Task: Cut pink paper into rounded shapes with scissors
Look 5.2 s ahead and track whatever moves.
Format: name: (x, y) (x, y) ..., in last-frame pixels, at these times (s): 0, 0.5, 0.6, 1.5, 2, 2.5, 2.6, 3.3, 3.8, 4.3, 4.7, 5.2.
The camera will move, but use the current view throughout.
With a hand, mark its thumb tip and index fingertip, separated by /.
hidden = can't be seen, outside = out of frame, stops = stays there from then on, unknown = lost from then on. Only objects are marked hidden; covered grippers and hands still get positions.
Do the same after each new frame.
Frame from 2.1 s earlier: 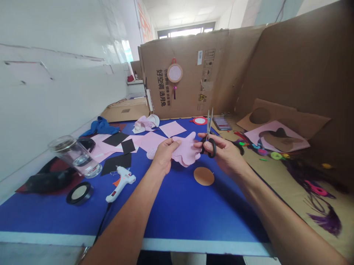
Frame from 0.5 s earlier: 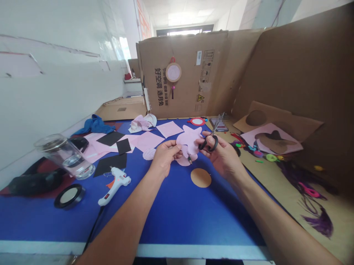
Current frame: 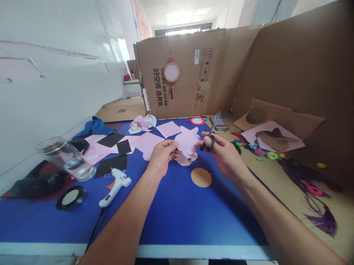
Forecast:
small black-handled scissors: (211, 135) (189, 155) (189, 155) (188, 155) (188, 156) (186, 156) (186, 156) (186, 156) (185, 156) (185, 155) (186, 153) (186, 152)
lobed pink paper piece: (188, 142) (176, 148) (176, 147) (177, 143) (178, 147) (178, 147) (178, 147) (177, 147) (178, 145) (181, 142) stops
left hand: (180, 142)/(176, 145) (170, 138)/(167, 140) (169, 138)/(166, 140) (170, 137)/(167, 139) (172, 139)/(168, 142) (173, 141)/(171, 142) (173, 141)/(171, 141) (172, 141)/(170, 143) (172, 141)/(171, 143) (174, 144)/(174, 146) (178, 143)/(177, 146) (179, 143)/(177, 145)
right hand: (204, 138)/(202, 134) (190, 159)/(187, 160) (189, 160)/(187, 163) (189, 161)/(185, 162) (186, 163)/(184, 161) (185, 164)/(184, 161) (185, 164)/(183, 161) (186, 165)/(180, 158) (186, 164)/(179, 156) (186, 163)/(180, 155) (186, 161)/(180, 154) (189, 159)/(182, 151)

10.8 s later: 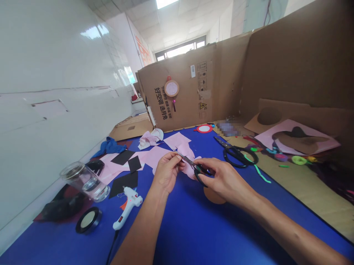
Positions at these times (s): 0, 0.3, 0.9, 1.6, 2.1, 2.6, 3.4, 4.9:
lobed pink paper piece: (186, 158) (186, 159) (188, 160) (186, 159) (188, 164) stops

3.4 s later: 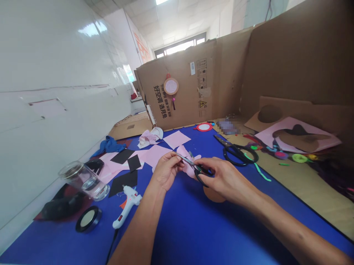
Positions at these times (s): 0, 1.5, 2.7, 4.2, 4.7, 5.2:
right hand: (198, 174)/(190, 168) (198, 173)/(189, 167) (197, 175)/(194, 175) (201, 173)/(190, 167) stops

